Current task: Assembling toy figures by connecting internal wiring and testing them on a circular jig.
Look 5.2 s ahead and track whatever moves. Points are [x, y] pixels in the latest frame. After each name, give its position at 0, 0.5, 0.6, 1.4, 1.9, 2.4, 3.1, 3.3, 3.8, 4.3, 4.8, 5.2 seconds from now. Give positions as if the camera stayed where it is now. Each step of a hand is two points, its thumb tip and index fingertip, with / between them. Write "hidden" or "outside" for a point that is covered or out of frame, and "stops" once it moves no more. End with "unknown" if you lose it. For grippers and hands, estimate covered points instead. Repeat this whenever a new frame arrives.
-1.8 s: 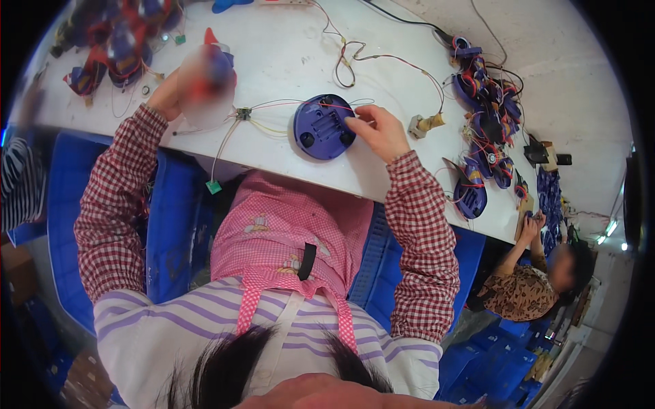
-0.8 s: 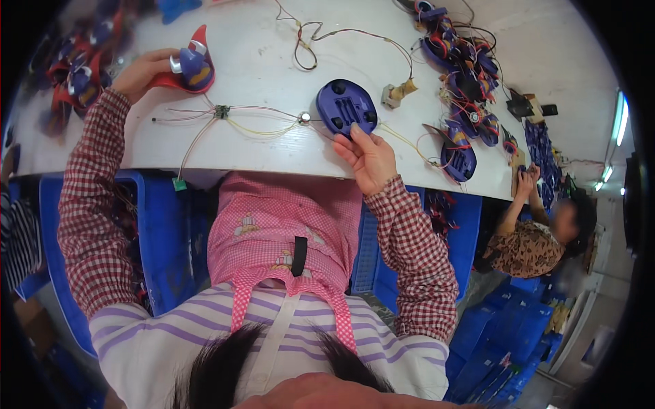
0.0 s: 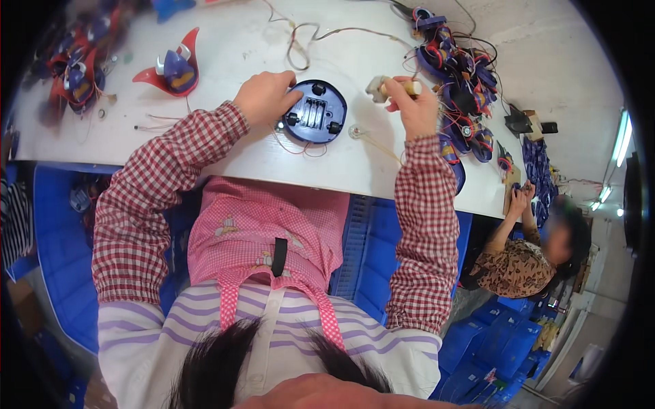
wired battery test plug: [391, 90] [334, 109] [331, 109] [323, 107] [337, 101] [330, 108] stops
left hand: [297, 92]/[290, 83] [298, 90]/[297, 83] [299, 91]/[298, 84] [286, 98]/[283, 86] [228, 147]/[224, 145] [192, 141]/[200, 127] [200, 117]/[198, 111] [188, 117]/[188, 103] [164, 192]/[161, 172] [164, 187]/[171, 171] [182, 170]/[189, 167] [203, 169]/[208, 172]
right hand: [378, 87]/[387, 85] [323, 112]/[333, 98] [321, 113]/[331, 99] [312, 110]/[322, 106] [320, 109]/[338, 94] [246, 158]/[241, 146] [263, 167]/[265, 156] [267, 167]/[268, 160] [267, 157]/[269, 148] [264, 154]/[268, 140] [242, 171]/[239, 149] [217, 184]/[210, 175]

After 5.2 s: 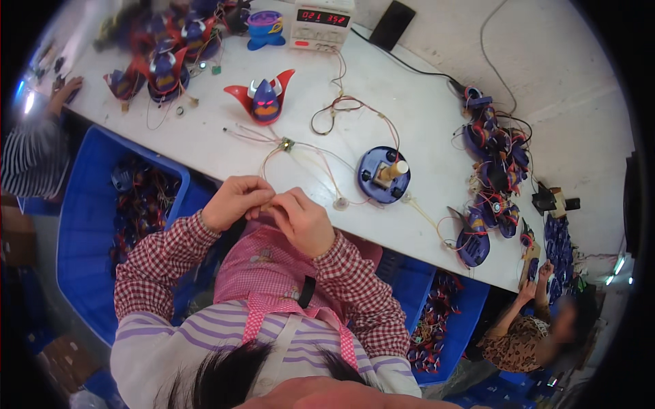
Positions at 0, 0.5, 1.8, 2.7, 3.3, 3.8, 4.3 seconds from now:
purple toy head with red cape: [265, 101] [265, 101] [265, 101] [265, 101] [276, 89] [391, 159] [328, 119]
round purple toy base: [384, 175] [384, 175] [384, 175] [384, 175] [384, 175] [388, 190] [335, 156]
small circuit board with wires: [286, 145] [286, 141] [293, 143] [274, 143] [263, 143] hidden hidden
wired battery test plug: [390, 172] [390, 172] [390, 172] [432, 150] stops
left hand: [269, 194]/[273, 198] [278, 192]/[282, 197] [284, 179]/[287, 165] [320, 166]/[314, 135] [286, 100]/[268, 91] [386, 181]/[381, 150] [326, 143]/[322, 98]
right hand: [279, 210]/[276, 201] [285, 210]/[285, 201] [309, 212]/[326, 190] [427, 143]/[434, 142] [274, 149]/[279, 146] [407, 171]/[410, 166] [358, 131]/[364, 110]

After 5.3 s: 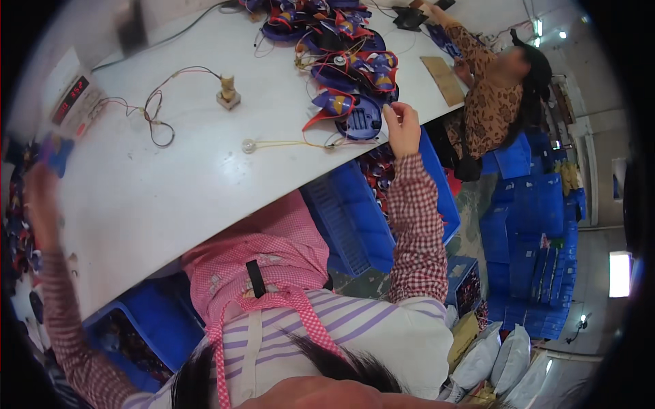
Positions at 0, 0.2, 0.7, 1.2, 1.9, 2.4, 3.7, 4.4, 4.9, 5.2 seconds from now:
wired battery test plug: [228, 92] [228, 92] [228, 92] [228, 92] [228, 92] [222, 112] [216, 137] stops
purple toy head with red cape: [334, 103] [334, 103] [319, 115] [125, 245] [108, 210] stops
round purple toy base: [359, 119] [343, 115] [360, 115] [309, 121] [225, 135] [224, 137] [216, 141] stops
small circuit board with wires: hidden hidden hidden [193, 257] [145, 230] [145, 230] [145, 230] [153, 221] [148, 223] [148, 214]
left hand: [53, 178]/[44, 162] [282, 157]/[298, 109] [309, 132]/[322, 104] [125, 265]/[106, 219] [108, 213]/[105, 193] [199, 139]/[190, 133] [133, 163]/[135, 159] [173, 294]/[175, 286] [172, 284]/[175, 273] [177, 277]/[180, 266]
right hand: [387, 109]/[393, 106] [360, 106]/[365, 104] [376, 116]/[373, 114] [333, 117]/[324, 112] [246, 108]/[256, 95] [217, 115]/[220, 101] [230, 127]/[236, 104] [151, 216]/[152, 212] [158, 233]/[156, 222] [192, 278]/[182, 273]

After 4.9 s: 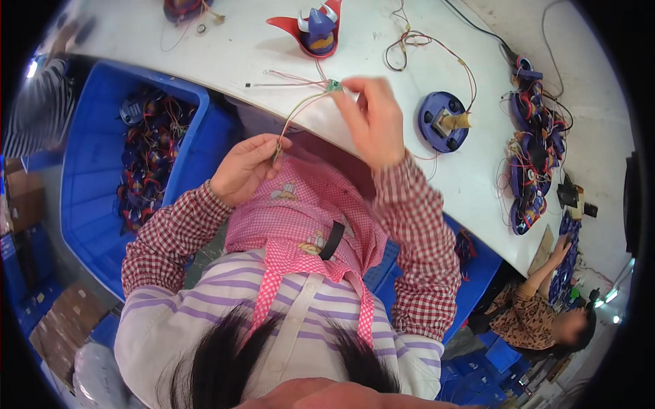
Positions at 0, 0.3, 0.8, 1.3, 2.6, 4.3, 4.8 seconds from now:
small circuit board with wires: [333, 87] [346, 84] [347, 83] [344, 88] [342, 87] [347, 84] [346, 80]
left hand: [277, 144]/[288, 141] [292, 147]/[306, 145] [303, 158]/[313, 159] [317, 130]/[318, 118] [327, 89]/[327, 75] [305, 153]/[313, 145] [309, 149]/[317, 141]
right hand: [336, 105]/[344, 97] [308, 166]/[308, 152] [316, 170]/[319, 153] [400, 166]/[411, 155] [404, 157]/[411, 154] [399, 155]/[409, 150] [401, 152]/[410, 147]

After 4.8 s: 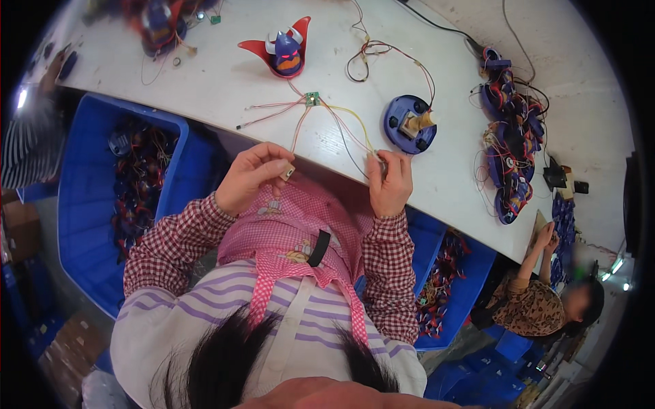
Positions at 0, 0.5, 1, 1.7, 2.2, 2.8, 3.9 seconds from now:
wired battery test plug: [416, 124] [416, 124] [416, 124] [416, 124] [422, 122] [455, 118] [447, 113]
purple toy head with red cape: [286, 53] [286, 53] [286, 53] [286, 53] [286, 53] [286, 53] [398, 107]
round purple toy base: [409, 125] [409, 125] [409, 125] [409, 125] [405, 125] [408, 127] [403, 138]
left hand: [283, 167]/[290, 159] [287, 168]/[295, 160] [296, 163]/[302, 155] [304, 170]/[309, 161] [395, 155]/[402, 94] [323, 152]/[320, 118] [387, 127]/[386, 106]
right hand: [373, 161]/[380, 155] [370, 162]/[379, 155] [371, 165]/[380, 156] [314, 182]/[312, 173] [407, 127]/[422, 114] [459, 108]/[462, 110] [416, 122]/[422, 113]

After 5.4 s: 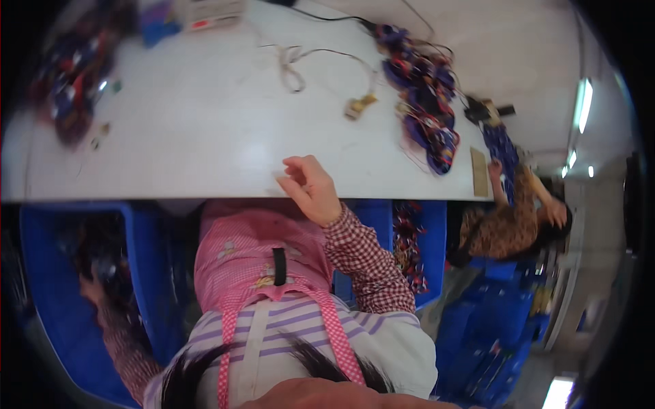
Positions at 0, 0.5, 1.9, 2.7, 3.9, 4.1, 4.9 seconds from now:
wired battery test plug: [358, 106] [358, 106] [358, 106] [358, 106] [358, 106] [360, 107] [342, 133]
purple toy head with red cape: hidden [429, 126] [449, 127] [458, 151] [168, 80] [168, 90] [169, 93]
round purple toy base: hidden [431, 152] [429, 172] [456, 201] [318, 133] stops
small circuit board with wires: hidden hidden hidden [419, 195] [188, 142] stops
left hand: [96, 265]/[84, 265] [308, 224]/[313, 214] [449, 148]/[443, 123] [459, 185]/[472, 147] [182, 95]/[149, 85] [176, 99]/[148, 98] [303, 115]/[298, 109]
right hand: [285, 182]/[286, 165] [430, 172]/[433, 168] [440, 181]/[434, 179] [460, 210]/[456, 209] [335, 139]/[346, 150] [359, 94]/[377, 90] [332, 133]/[339, 123]

